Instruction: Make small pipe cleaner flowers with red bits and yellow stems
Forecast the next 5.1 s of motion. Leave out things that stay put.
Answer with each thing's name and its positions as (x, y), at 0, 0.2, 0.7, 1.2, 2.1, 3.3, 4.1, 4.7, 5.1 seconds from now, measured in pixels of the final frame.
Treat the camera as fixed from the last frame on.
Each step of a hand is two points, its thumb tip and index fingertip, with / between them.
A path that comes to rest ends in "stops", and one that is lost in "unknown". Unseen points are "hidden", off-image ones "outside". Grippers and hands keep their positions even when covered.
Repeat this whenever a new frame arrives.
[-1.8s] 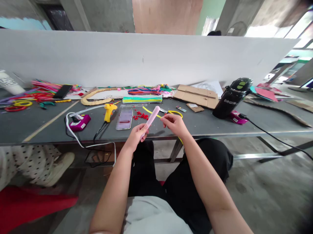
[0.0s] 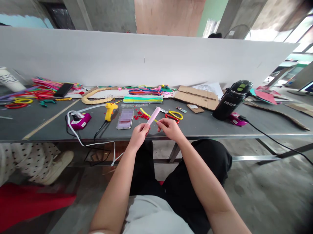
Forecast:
pink mini hair straightener: (151, 120) (148, 119) (139, 118) (134, 120) (136, 118) (146, 123) (146, 122) (134, 120) (136, 120)
yellow pipe cleaner: (159, 123) (158, 122) (161, 122) (160, 117) (170, 116) (166, 121) (149, 122) (137, 120) (136, 121)
left hand: (150, 123)/(150, 130) (147, 122)/(148, 129) (138, 123)/(140, 129) (133, 123)/(136, 130) (137, 124)/(140, 130) (145, 126)/(147, 132) (145, 126)/(148, 132) (134, 124)/(137, 130) (136, 125)/(139, 130)
right hand: (157, 123)/(157, 127) (157, 123)/(158, 127) (163, 124)/(165, 128) (175, 117)/(176, 119) (154, 117)/(154, 121) (156, 116)/(155, 124) (157, 117)/(157, 125) (166, 123)/(167, 123) (167, 121)/(169, 123)

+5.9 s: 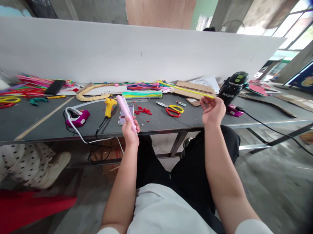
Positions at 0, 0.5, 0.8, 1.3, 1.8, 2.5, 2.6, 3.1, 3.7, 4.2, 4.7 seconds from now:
pink mini hair straightener: (128, 114) (152, 110) (141, 108) (130, 112) (126, 112) (156, 111) (158, 110) (159, 112) (158, 111) (145, 110) (132, 109)
yellow pipe cleaner: (187, 90) (172, 103) (158, 99) (124, 106) (130, 113) (140, 96) (130, 104) (143, 105) (139, 113) (164, 102) (189, 88)
left hand: (128, 116)/(135, 118) (149, 117)/(158, 116) (139, 111)/(150, 114) (127, 113)/(136, 112) (124, 113)/(133, 110) (155, 114)/(160, 120) (156, 114)/(160, 121) (159, 115)/(160, 124) (157, 115)/(158, 123) (146, 113)/(149, 120) (130, 112)/(137, 117)
right hand: (214, 98)/(213, 100) (191, 81)/(192, 87) (161, 96)/(157, 96) (160, 128)/(160, 127) (167, 113)/(167, 117) (169, 105)/(169, 109) (165, 108)/(165, 112) (165, 111)/(167, 116) (169, 108)/(169, 113) (195, 99)/(196, 104) (209, 98)/(210, 102)

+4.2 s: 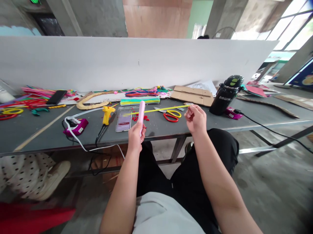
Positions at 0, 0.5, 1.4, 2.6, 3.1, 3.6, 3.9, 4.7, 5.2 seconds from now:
pink mini hair straightener: (141, 117) (128, 117) (158, 120) hidden (148, 119) (132, 119) (135, 121) (133, 120) (148, 123)
yellow pipe cleaner: (159, 109) (184, 94) (138, 120) (130, 128) (129, 122) (149, 114) (152, 112) (164, 111) (163, 105)
left hand: (141, 120)/(145, 127) (126, 120)/(133, 125) (157, 125)/(158, 132) unknown
right hand: (189, 105)/(191, 110) (205, 103)/(205, 107) (162, 119)/(163, 124) (161, 124)/(162, 127) (165, 122)/(165, 124) (182, 114)/(182, 116) (185, 112)/(184, 114) (195, 108)/(195, 110) (180, 106)/(180, 108)

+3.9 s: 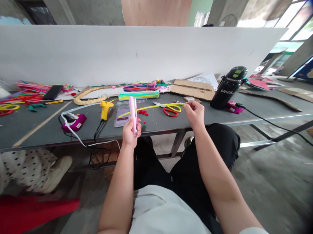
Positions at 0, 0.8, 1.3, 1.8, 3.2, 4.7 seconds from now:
pink mini hair straightener: (134, 115) (131, 114) (147, 117) (148, 117) (151, 117) (141, 115)
yellow pipe cleaner: (151, 107) (164, 106) (163, 98) (137, 123) (131, 124) (163, 102)
left hand: (133, 117)/(140, 121) (131, 116)/(136, 121) (146, 120)/(153, 123) (148, 119)/(152, 124) (152, 119)/(154, 127) (142, 118)/(147, 121)
right hand: (185, 106)/(184, 108) (196, 102)/(195, 104) (181, 100)/(180, 102) (159, 113)/(159, 115) (157, 116)/(158, 119) (188, 100)/(186, 102)

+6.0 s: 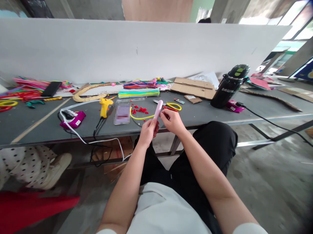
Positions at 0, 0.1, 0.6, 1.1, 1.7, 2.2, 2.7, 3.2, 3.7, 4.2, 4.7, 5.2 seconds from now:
pink mini hair straightener: (156, 115) (157, 115) (153, 113) (137, 111) (133, 110) (144, 111) (130, 111) (149, 115) (139, 113) (139, 113) (153, 117) (154, 117)
yellow pipe cleaner: (141, 119) (141, 118) (144, 113) (146, 105) (156, 104) (165, 112) (174, 110) (170, 115) (160, 110) (164, 113) (148, 106) (146, 108)
left hand: (157, 117)/(158, 125) (158, 117)/(158, 125) (153, 116)/(155, 123) (139, 114)/(142, 119) (134, 113)/(137, 119) (144, 116)/(147, 121) (132, 114)/(136, 120) (146, 118)/(151, 123) (138, 116)/(142, 121) (138, 116)/(142, 121) (152, 120)/(156, 124) (154, 120)/(154, 126)
right hand: (162, 114)/(162, 119) (161, 115)/(162, 119) (162, 111)/(162, 116) (182, 100)/(184, 108) (191, 100)/(189, 104) (156, 112)/(155, 109) (167, 107)/(167, 111) (160, 110)/(160, 114) (168, 113)/(168, 117) (173, 116)/(175, 120) (161, 115)/(162, 119) (159, 116)/(161, 121)

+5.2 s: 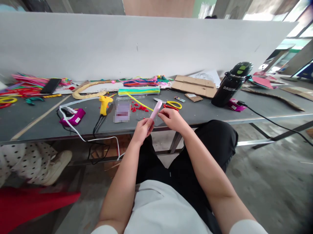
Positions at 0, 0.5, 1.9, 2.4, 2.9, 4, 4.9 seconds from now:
pink mini hair straightener: (154, 115) (151, 113) (150, 112) (130, 106) (142, 109) (134, 107) (150, 110)
yellow pipe cleaner: (145, 106) (147, 108) (144, 104) (153, 105) (156, 93) (155, 102) (138, 105)
left hand: (153, 118)/(153, 124) (150, 116)/(152, 123) (150, 115)/(151, 122) (129, 108)/(134, 116) (143, 113)/(147, 116) (135, 110)/(139, 116) (148, 112)/(151, 120)
right hand: (159, 114)/(160, 119) (160, 114)/(161, 117) (156, 112)/(157, 116) (169, 109)/(169, 113) (169, 104)/(169, 109) (171, 105)/(172, 109) (156, 112)/(155, 115)

